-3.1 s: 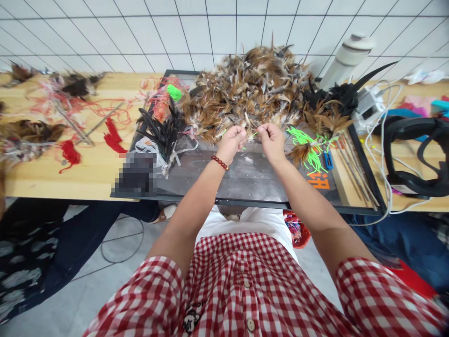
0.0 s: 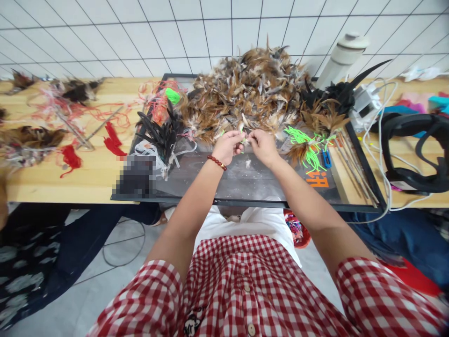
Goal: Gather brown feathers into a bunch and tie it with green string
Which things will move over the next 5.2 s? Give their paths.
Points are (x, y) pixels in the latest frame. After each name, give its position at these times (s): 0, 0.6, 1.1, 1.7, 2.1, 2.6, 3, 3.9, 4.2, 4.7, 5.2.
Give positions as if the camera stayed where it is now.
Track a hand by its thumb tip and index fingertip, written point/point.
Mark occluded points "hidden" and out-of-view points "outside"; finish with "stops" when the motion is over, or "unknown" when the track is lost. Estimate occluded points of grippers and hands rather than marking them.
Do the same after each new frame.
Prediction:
small bunch of brown feathers: (243, 132) (244, 130) (245, 125) (245, 131) (246, 130) (243, 128) (245, 130) (248, 133) (248, 131) (240, 113) (251, 117)
green string: (245, 139) (245, 139) (245, 139) (244, 140) (242, 140) (244, 143) (245, 131) (242, 130) (243, 127) (231, 153) (250, 132)
left hand: (247, 134)/(244, 136) (244, 136)/(239, 137) (247, 136)/(240, 135) (244, 138)/(238, 136) (247, 135)/(242, 134) (247, 138)/(241, 134) (244, 137)/(245, 136) (246, 130)/(239, 131) (245, 125)/(238, 126) (234, 122)/(229, 125) (250, 139)/(249, 139)
right hand: (248, 139)/(249, 142) (244, 138)/(247, 143) (242, 142)/(248, 147) (246, 144)/(242, 137) (248, 140)/(243, 140) (250, 143)/(245, 142) (246, 137)/(246, 135) (249, 129)/(257, 134) (252, 127)/(256, 134) (257, 124)/(258, 131) (255, 123)/(260, 135)

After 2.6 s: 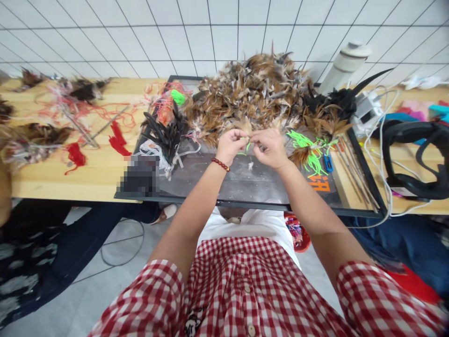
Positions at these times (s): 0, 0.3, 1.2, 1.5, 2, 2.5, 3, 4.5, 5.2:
small bunch of brown feathers: (247, 130) (249, 132) (252, 136) (252, 133) (244, 115) (255, 119) (254, 126) (233, 159) (233, 163)
green string: (248, 145) (249, 133) (246, 132) (247, 130) (234, 154) (254, 134) hidden (234, 154) (234, 156)
left hand: (251, 140)/(245, 136) (247, 139)/(248, 138) (250, 132)/(243, 133) (249, 127)/(242, 128) (238, 124)/(233, 127) (254, 141)/(253, 142) (251, 139)/(250, 141) (228, 139)/(227, 140) (227, 141)/(226, 143)
right hand: (254, 145)/(249, 144) (250, 139)/(250, 137) (253, 132)/(260, 137) (256, 130)/(259, 136) (261, 127)/(262, 133) (259, 126)/(263, 138) (248, 134)/(253, 139) (255, 138)/(252, 134) (258, 137)/(255, 137)

